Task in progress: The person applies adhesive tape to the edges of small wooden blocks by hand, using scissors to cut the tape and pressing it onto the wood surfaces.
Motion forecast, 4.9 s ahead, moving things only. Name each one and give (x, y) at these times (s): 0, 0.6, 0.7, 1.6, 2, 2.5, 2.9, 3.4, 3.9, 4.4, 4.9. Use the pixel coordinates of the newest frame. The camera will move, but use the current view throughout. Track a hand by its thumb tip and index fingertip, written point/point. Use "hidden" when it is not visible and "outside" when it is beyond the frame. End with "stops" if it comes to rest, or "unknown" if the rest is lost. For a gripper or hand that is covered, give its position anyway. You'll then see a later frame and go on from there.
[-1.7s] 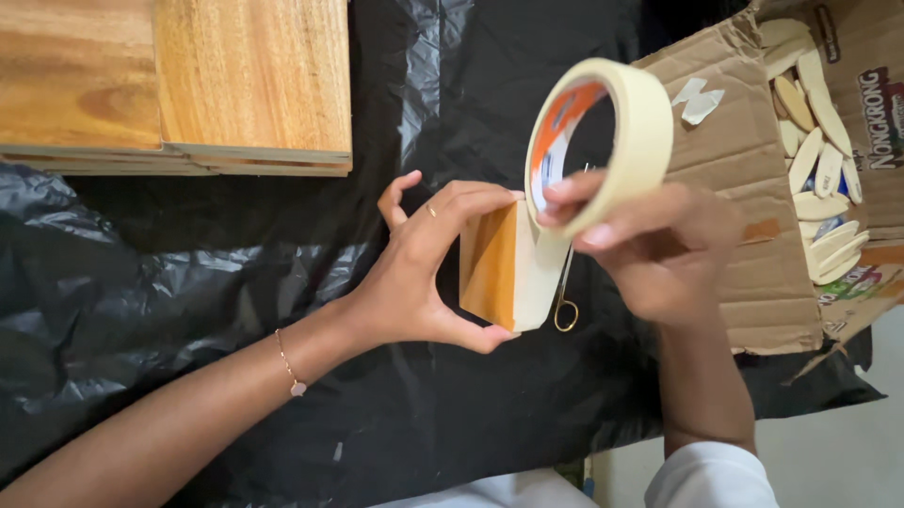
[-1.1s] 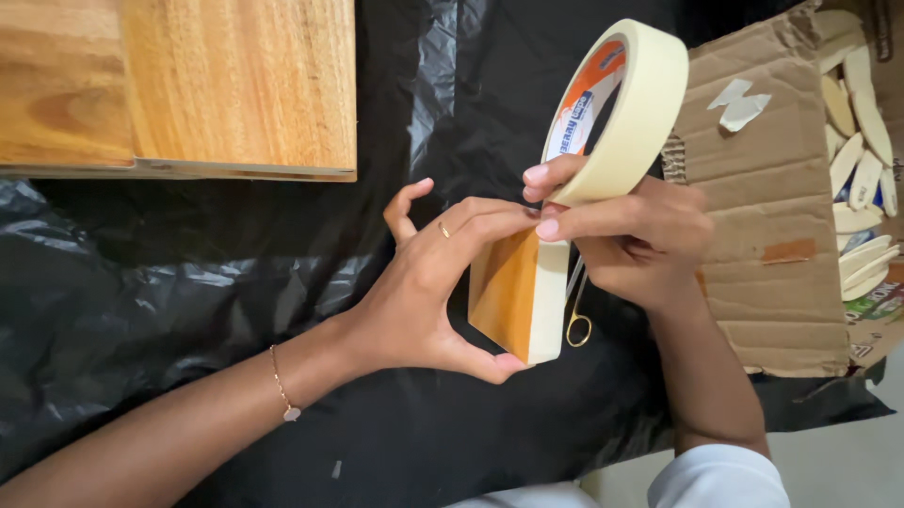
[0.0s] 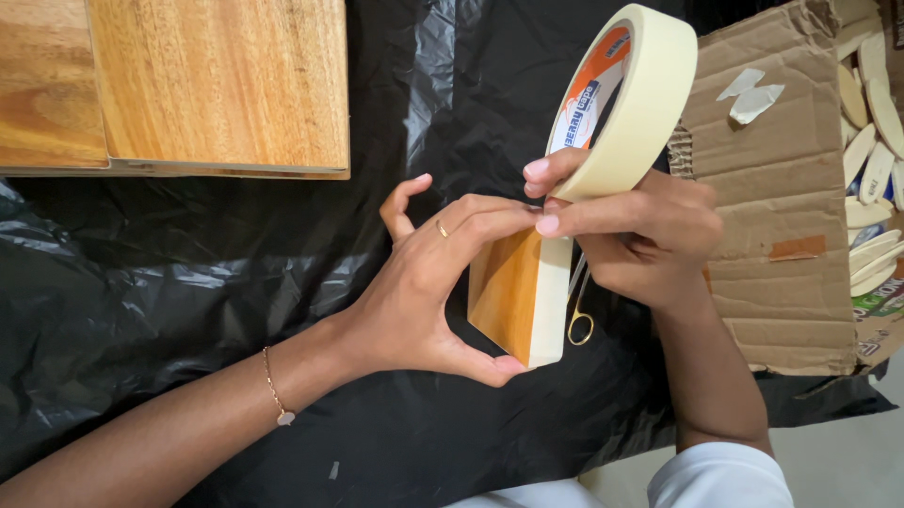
masking tape roll: (621, 104) (597, 116) (603, 115) (557, 126) (562, 130) (563, 134) (583, 149) (691, 198) (683, 302) (645, 314) (682, 346)
small wooden block: (518, 296) (522, 293) (521, 293) (519, 292) (519, 293) (520, 291) (525, 293) (560, 313) (553, 269) (532, 298) (534, 294)
left hand: (530, 369)/(534, 223) (531, 369)/(522, 242) (532, 366)/(524, 244) (527, 366)/(553, 260) (528, 373)/(554, 262) (519, 371)/(514, 221) (519, 374)/(520, 228) (525, 363)/(570, 298) (540, 379)/(565, 328) (543, 371)/(560, 231) (557, 387)/(560, 228)
right hand: (552, 198)/(548, 224) (559, 196)/(563, 202) (563, 196)/(567, 202) (553, 195)/(556, 178) (599, 347)/(536, 311) (613, 280)/(536, 267) (666, 239)/(707, 123) (647, 315)/(682, 138) (621, 389)/(724, 209) (591, 405)/(723, 209) (707, 443)/(639, 397)

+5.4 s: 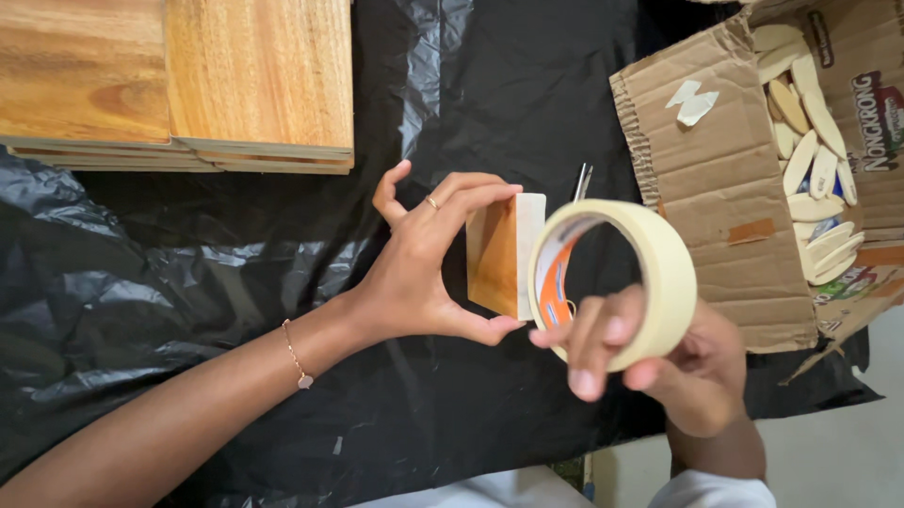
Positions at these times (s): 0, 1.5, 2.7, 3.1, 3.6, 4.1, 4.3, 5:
masking tape roll: (612, 285) (582, 105) (523, 124) (522, 126) (527, 129) (534, 132) (538, 132) (652, 236)
small wooden block: (503, 255) (502, 260) (495, 261) (494, 259) (499, 256) (501, 258) (503, 258) (526, 220)
left hand: (518, 327)/(513, 197) (512, 330)/(509, 198) (513, 330)/(525, 208) (510, 333)/(524, 212) (503, 333)/(503, 192) (504, 335)/(502, 193) (508, 335)/(502, 197) (504, 271)/(561, 287)
right hand: (636, 371)/(605, 340) (519, 181)/(516, 172) (566, 310)/(510, 281) (569, 329)/(497, 321) (575, 269)/(515, 256) (574, 215)/(509, 207) (619, 207)/(605, 97) (614, 331)/(623, 139)

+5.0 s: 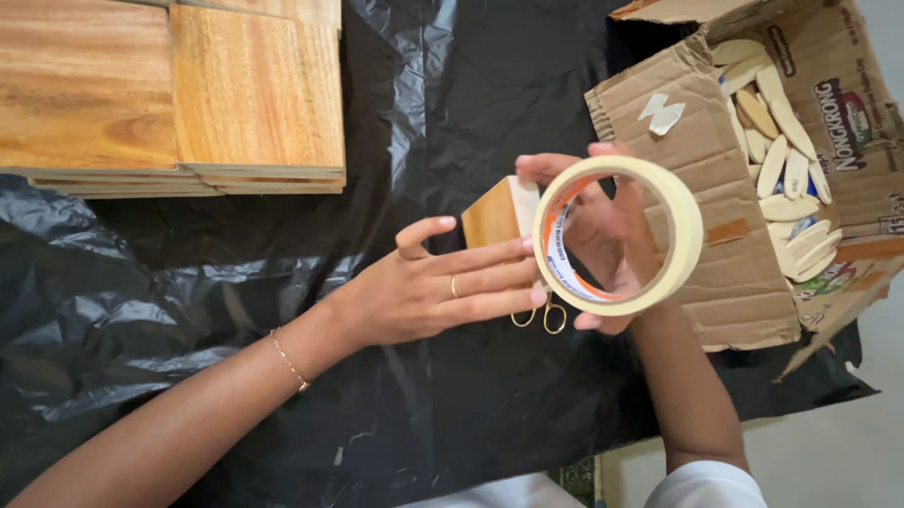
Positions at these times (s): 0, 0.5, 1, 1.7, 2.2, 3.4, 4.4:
masking tape roll: (617, 234) (587, 263) (569, 249) (557, 136) (570, 85) (526, 92) (476, 131)
small wooden block: (504, 226) (491, 240) (475, 244) (483, 258) stops
left hand: (489, 276)/(542, 287) (515, 328)/(485, 182) (515, 318)/(490, 185) (497, 328)/(488, 202) (492, 323)/(491, 196) (494, 317)/(486, 211) (491, 325)/(497, 211)
right hand: (589, 324)/(585, 148) (535, 344)/(585, 184) (562, 339)/(606, 165) (527, 231)/(555, 213) (530, 179)/(548, 177) (495, 164)/(497, 164) (575, 329)/(518, 309)

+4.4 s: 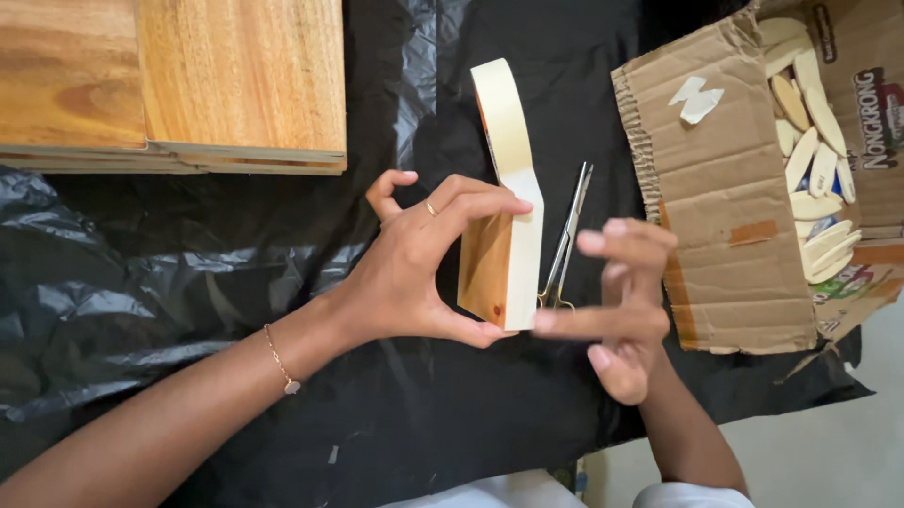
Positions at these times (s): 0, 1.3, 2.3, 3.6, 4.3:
masking tape roll: (501, 119) (512, 122) (630, 231) (636, 264) (619, 96)
small wooden block: (499, 265) (505, 262) (508, 239) (504, 243) (509, 255)
left hand: (505, 337)/(521, 214) (508, 344)/(505, 200) (539, 330)/(545, 289) (523, 314)/(516, 188) (509, 327)/(517, 196)
right hand: (601, 349)/(537, 322) (602, 157)/(580, 78) (610, 312)/(682, 175) (638, 346)/(611, 270) (559, 183)/(546, 166)

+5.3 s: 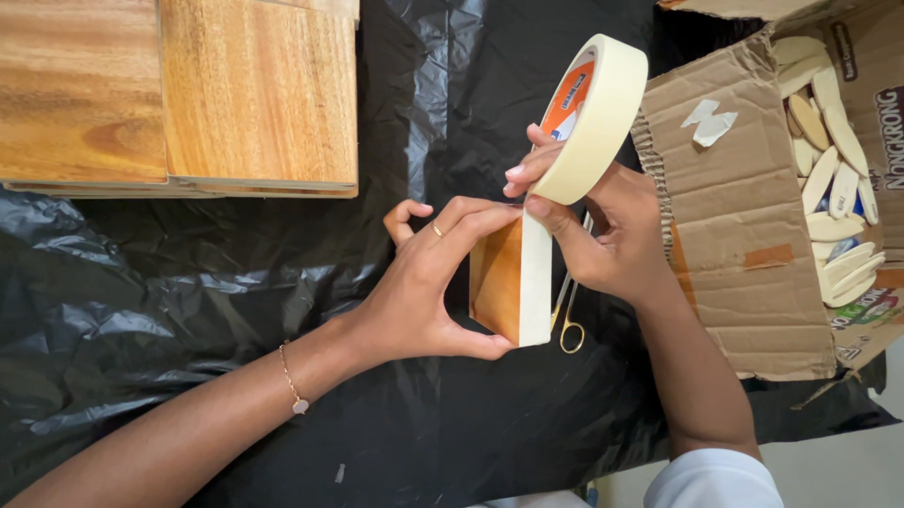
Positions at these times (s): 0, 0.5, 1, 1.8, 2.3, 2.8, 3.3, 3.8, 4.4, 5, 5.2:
masking tape roll: (588, 120) (591, 119) (581, 121) (537, 141) (545, 144) (546, 143) (550, 151) (555, 152) (658, 294) (611, 295) (617, 298)
small wooden block: (510, 277) (509, 276) (509, 277) (513, 283) (514, 281) (518, 280) (515, 284) (520, 284) (533, 257) (513, 277) (515, 277)
left hand: (508, 347)/(520, 218) (509, 346)/(520, 219) (507, 349)/(521, 221) (513, 352)/(538, 244) (507, 355)/(522, 218) (514, 358)/(530, 219) (507, 361)/(507, 203) (508, 361)/(516, 207) (519, 362)/(564, 311) (538, 350)/(528, 218) (535, 352)/(529, 219)
right hand: (531, 194)/(521, 187) (536, 192)/(522, 188) (530, 196)/(518, 181) (585, 343)/(522, 295) (593, 288)/(522, 270) (515, 352)/(527, 297) (582, 350)/(522, 325) (601, 208)/(637, 91) (601, 368)/(649, 210) (589, 377)/(653, 214) (616, 388)/(704, 234)

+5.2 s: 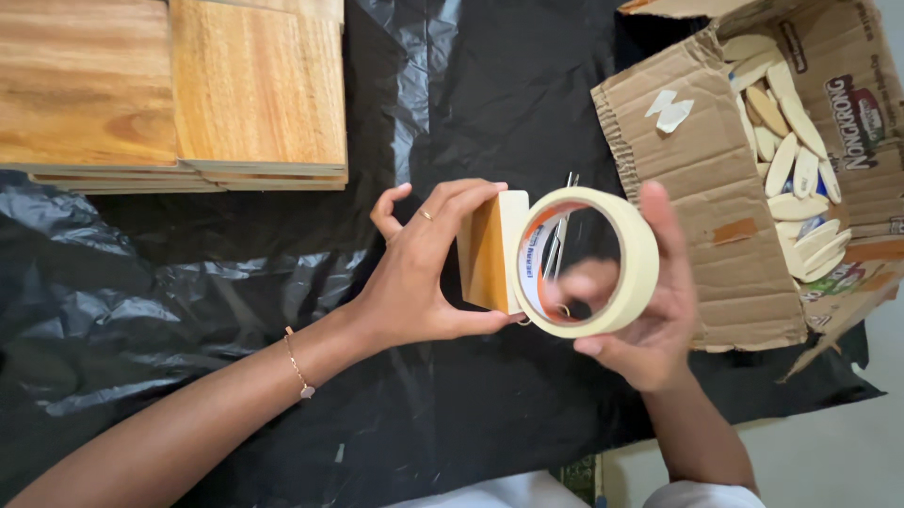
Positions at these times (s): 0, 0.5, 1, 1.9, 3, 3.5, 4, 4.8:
masking tape roll: (583, 262) (591, 219) (597, 215) (580, 198) (597, 258) (576, 209) (575, 231) (557, 207)
left hand: (514, 321)/(500, 195) (505, 327)/(495, 203) (503, 326)/(497, 205) (505, 330)/(480, 237) (497, 317)/(522, 288) (501, 326)/(519, 283) (504, 326)/(516, 285) (499, 312)/(515, 294)
right hand: (587, 344)/(656, 200) (556, 302)/(551, 305) (543, 288)/(536, 290) (516, 265)/(523, 273) (542, 306)/(556, 279) (543, 271)/(576, 220) (535, 297)/(598, 266) (547, 293)/(592, 237)

